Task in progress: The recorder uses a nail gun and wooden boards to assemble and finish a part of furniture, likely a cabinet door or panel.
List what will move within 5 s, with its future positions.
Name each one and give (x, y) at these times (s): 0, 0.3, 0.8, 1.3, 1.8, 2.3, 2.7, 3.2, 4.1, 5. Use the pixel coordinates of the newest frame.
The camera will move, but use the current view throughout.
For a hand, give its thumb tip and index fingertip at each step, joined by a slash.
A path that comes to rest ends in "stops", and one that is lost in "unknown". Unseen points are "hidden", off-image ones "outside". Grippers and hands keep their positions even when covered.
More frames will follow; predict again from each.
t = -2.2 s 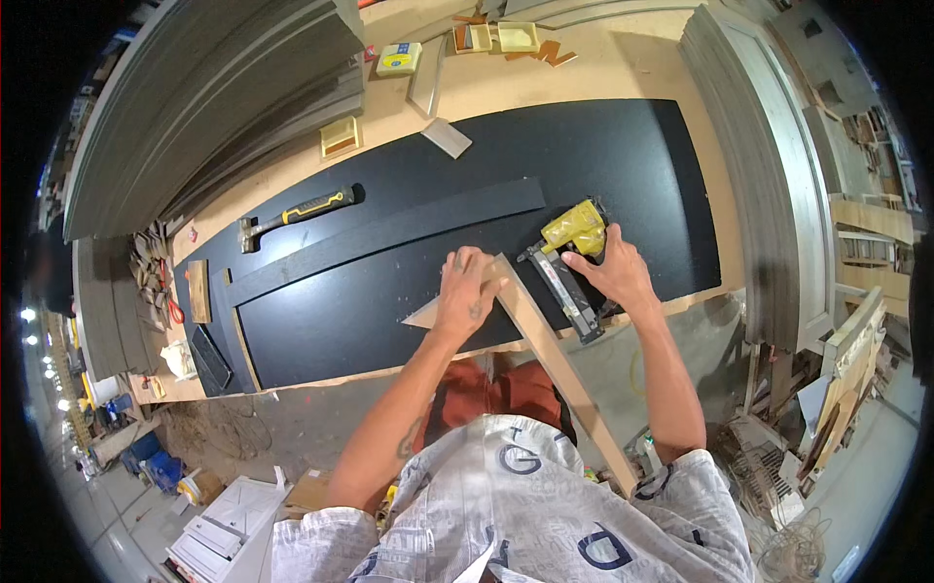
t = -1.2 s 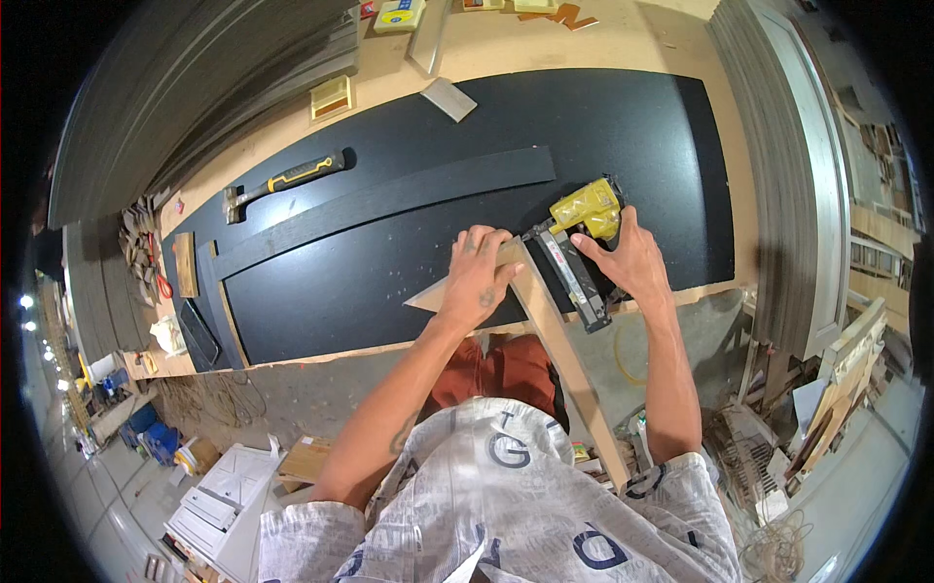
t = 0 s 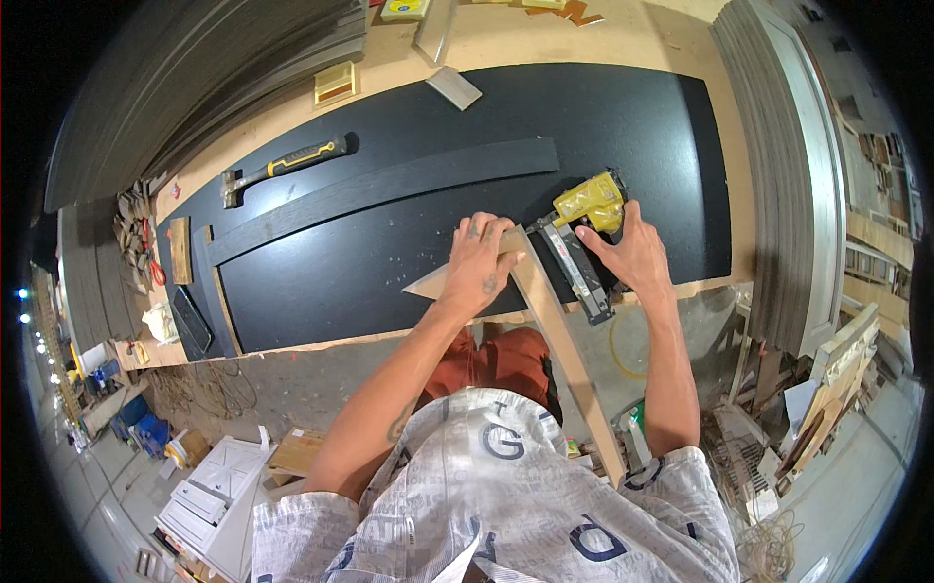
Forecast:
yellow pneumatic nail gun: (588, 230) (589, 232) (588, 229) (587, 229) (677, 185) stops
long mitered wooden strip: (566, 357) (567, 357) (568, 355) (568, 354) (571, 356) (539, 278) (520, 271) (511, 256) hidden (521, 268)
short mitered wooden piece: (444, 280) (444, 281) (442, 282) (438, 283) (397, 284) (397, 284) (397, 284) hidden hidden (383, 286)
left hand: (521, 255)/(509, 225) (520, 255)/(510, 226) (520, 255)/(510, 225) (519, 257)/(511, 225) (495, 256)/(431, 208) (305, 245)/(334, 204) (164, 381)/(174, 257) (140, 515)/(87, 376) unknown
right hand: (580, 231)/(624, 220) (583, 231)/(625, 223) (583, 231)/(624, 222) (584, 230)/(623, 221) (598, 254)/(632, 214) (521, 288)/(530, 246) (501, 279)/(511, 235) (495, 261)/(509, 221) (494, 259)/(510, 218) (502, 273)/(509, 234)

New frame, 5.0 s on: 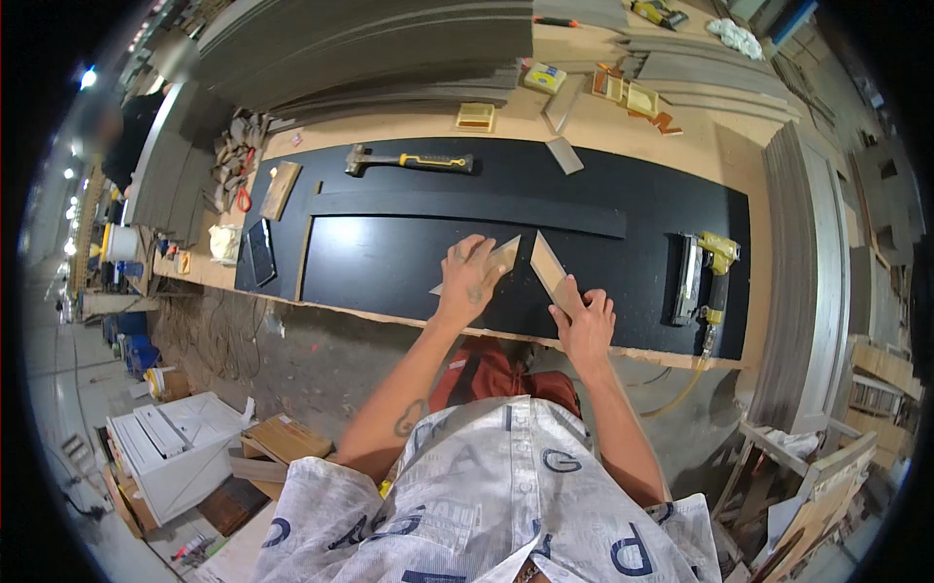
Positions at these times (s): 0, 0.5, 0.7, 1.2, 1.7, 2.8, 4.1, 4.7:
long mitered wooden strip: (574, 308) (562, 328) (557, 334) (575, 387) (581, 390) (581, 390) (579, 390) (584, 362)
short mitered wooden piece: (485, 267) (491, 266) (494, 264) (518, 260) (527, 260) (531, 261) (528, 267) (511, 287)
left hand: (501, 267)/(494, 240) (537, 282)/(527, 259) (536, 284)/(524, 261) (556, 292)/(548, 269) (567, 291)/(557, 269) (558, 282)/(557, 268) (576, 289)/(557, 267) (579, 289)/(563, 271)
right hand: (556, 311)/(571, 280) (549, 337)/(568, 307) (544, 343)/(564, 313) (561, 403)/(590, 362) (565, 404)/(598, 367) (566, 402)/(598, 365) (564, 407)/(595, 363) (709, 284)/(735, 271)

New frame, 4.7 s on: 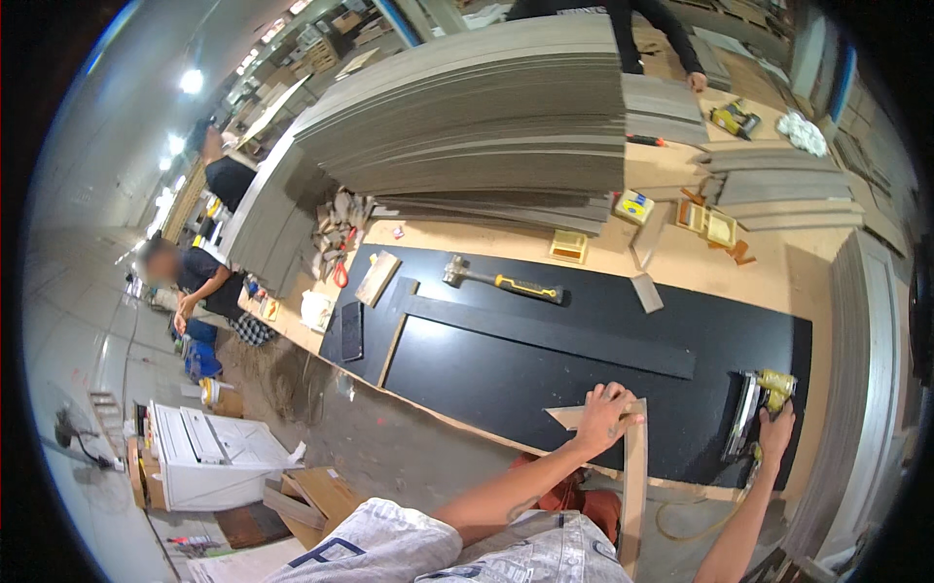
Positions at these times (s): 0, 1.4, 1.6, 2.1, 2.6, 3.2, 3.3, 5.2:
yellow pneumatic nail gun: (763, 407) (696, 411) (688, 414) (688, 413) (687, 412) (769, 391) stops
long mitered wooden strip: (635, 488) (632, 501) (631, 504) (632, 501) (631, 500) (627, 492) (619, 474) (545, 361)
short mitered wooden piece: (581, 417) (580, 411) (580, 413) (580, 411) (579, 412) (563, 413) (537, 412) (395, 355)
left hand: (644, 420)/(632, 400) (639, 419)/(630, 399) (637, 420)/(629, 401) (639, 420)/(629, 401) (640, 420)/(629, 401) (622, 409)/(615, 394) (596, 396)/(589, 382) (240, 366)/(247, 347)
right hand: (767, 413)/(794, 398) (688, 415)/(720, 417) (682, 417)/(714, 416) (684, 416)/(714, 415) (687, 414)/(714, 412) (635, 518)/(668, 491) (617, 545)/(648, 513) (549, 390)/(565, 366)

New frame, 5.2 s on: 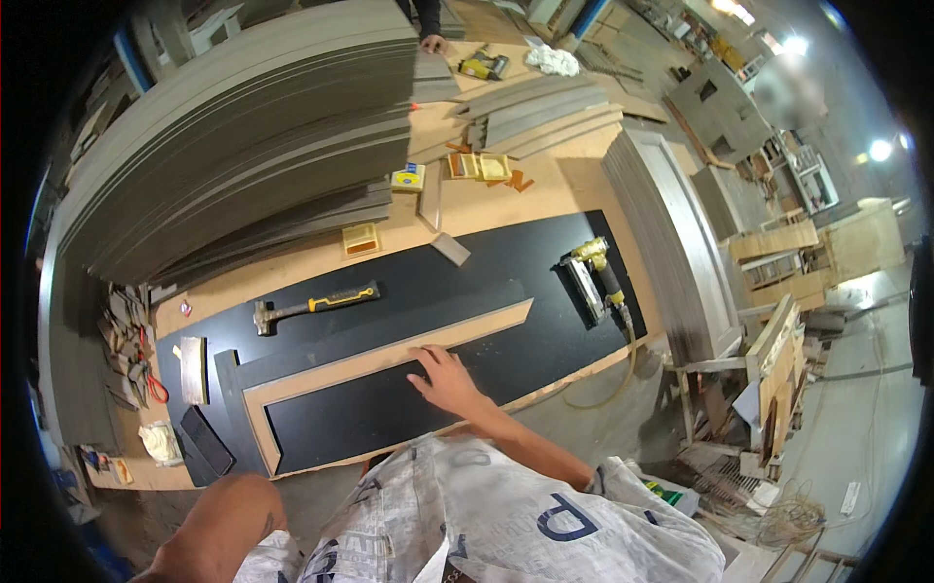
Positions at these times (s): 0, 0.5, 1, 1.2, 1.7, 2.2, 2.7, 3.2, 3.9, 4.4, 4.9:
right hand: (415, 377)/(416, 348) (492, 362)/(488, 349) (534, 316)/(535, 309) (534, 308)/(530, 305) (526, 316)/(542, 295) (497, 341)/(521, 320) (497, 338)/(517, 318) (500, 339)/(521, 318) (505, 337)/(525, 317) (508, 336)/(528, 316) (470, 341)/(483, 312)

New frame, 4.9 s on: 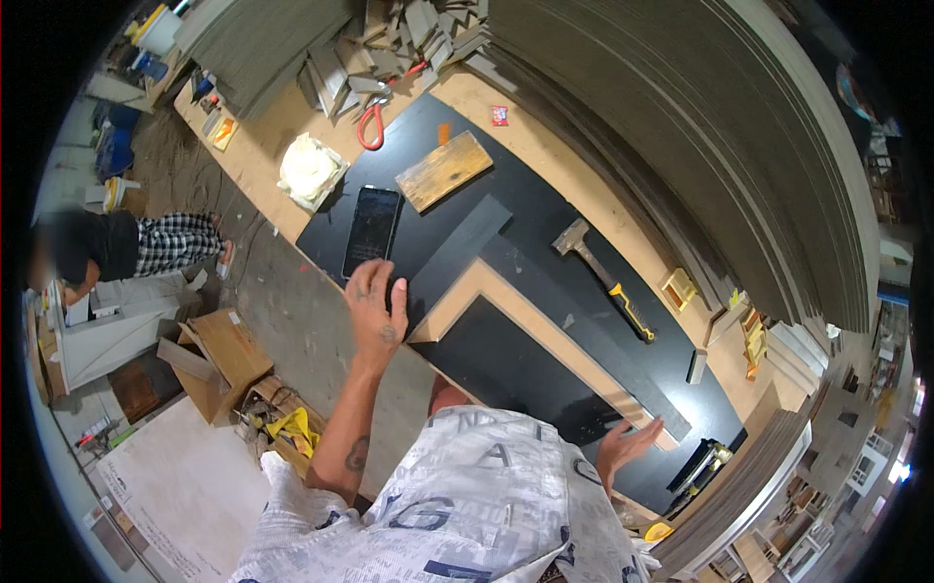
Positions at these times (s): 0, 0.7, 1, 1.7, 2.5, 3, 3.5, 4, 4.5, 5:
long mitered wooden strip: hidden hidden hidden hidden (793, 383) (790, 373) (778, 381) (786, 372) (799, 400) (705, 394)
left hand: (398, 282)/(389, 267) (372, 254)/(348, 227) (374, 292)/(352, 262) (393, 259)/(359, 230) (490, 376)/(472, 408) (489, 430)/(481, 447) (477, 435)/(474, 445) (488, 430)/(480, 437) (484, 408)/(476, 420) (367, 317)/(349, 286)
right hand: (630, 420)/(658, 416) (599, 418)/(614, 410) (602, 415)/(616, 409) (607, 413)/(617, 409) (739, 403)/(729, 407) (759, 337)/(774, 330) (735, 333)/(744, 317) (755, 342)/(763, 324) (790, 384)/(803, 364) unknown

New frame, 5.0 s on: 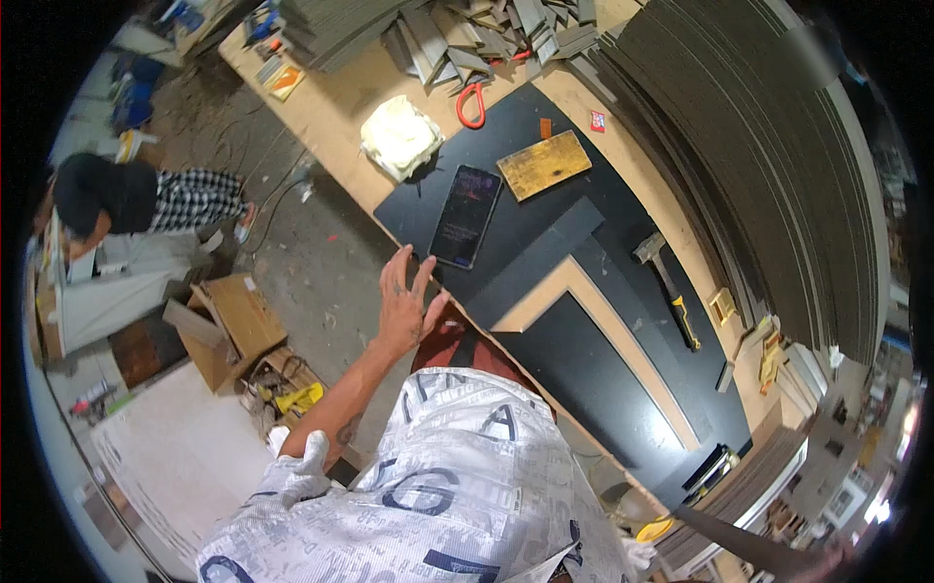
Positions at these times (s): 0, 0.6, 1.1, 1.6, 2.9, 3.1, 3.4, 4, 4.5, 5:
long mitered wooden strip: (739, 407) (565, 355) (564, 358) (575, 346) (540, 445) (553, 447) (581, 487) (621, 516) (626, 507) (623, 506)
short mitered wooden piece: hidden hidden hidden hidden (427, 39) (493, 140) (599, 418) (605, 411) stops
left hand: (446, 296)/(435, 261) (443, 302)/(444, 261) (443, 300)/(450, 266) (416, 226)/(416, 192) (426, 39)/(424, 40) (494, 154)/(501, 150) (583, 401)/(604, 417) (612, 420)/(627, 407) (622, 427)/(631, 410) (624, 426)/(631, 411)

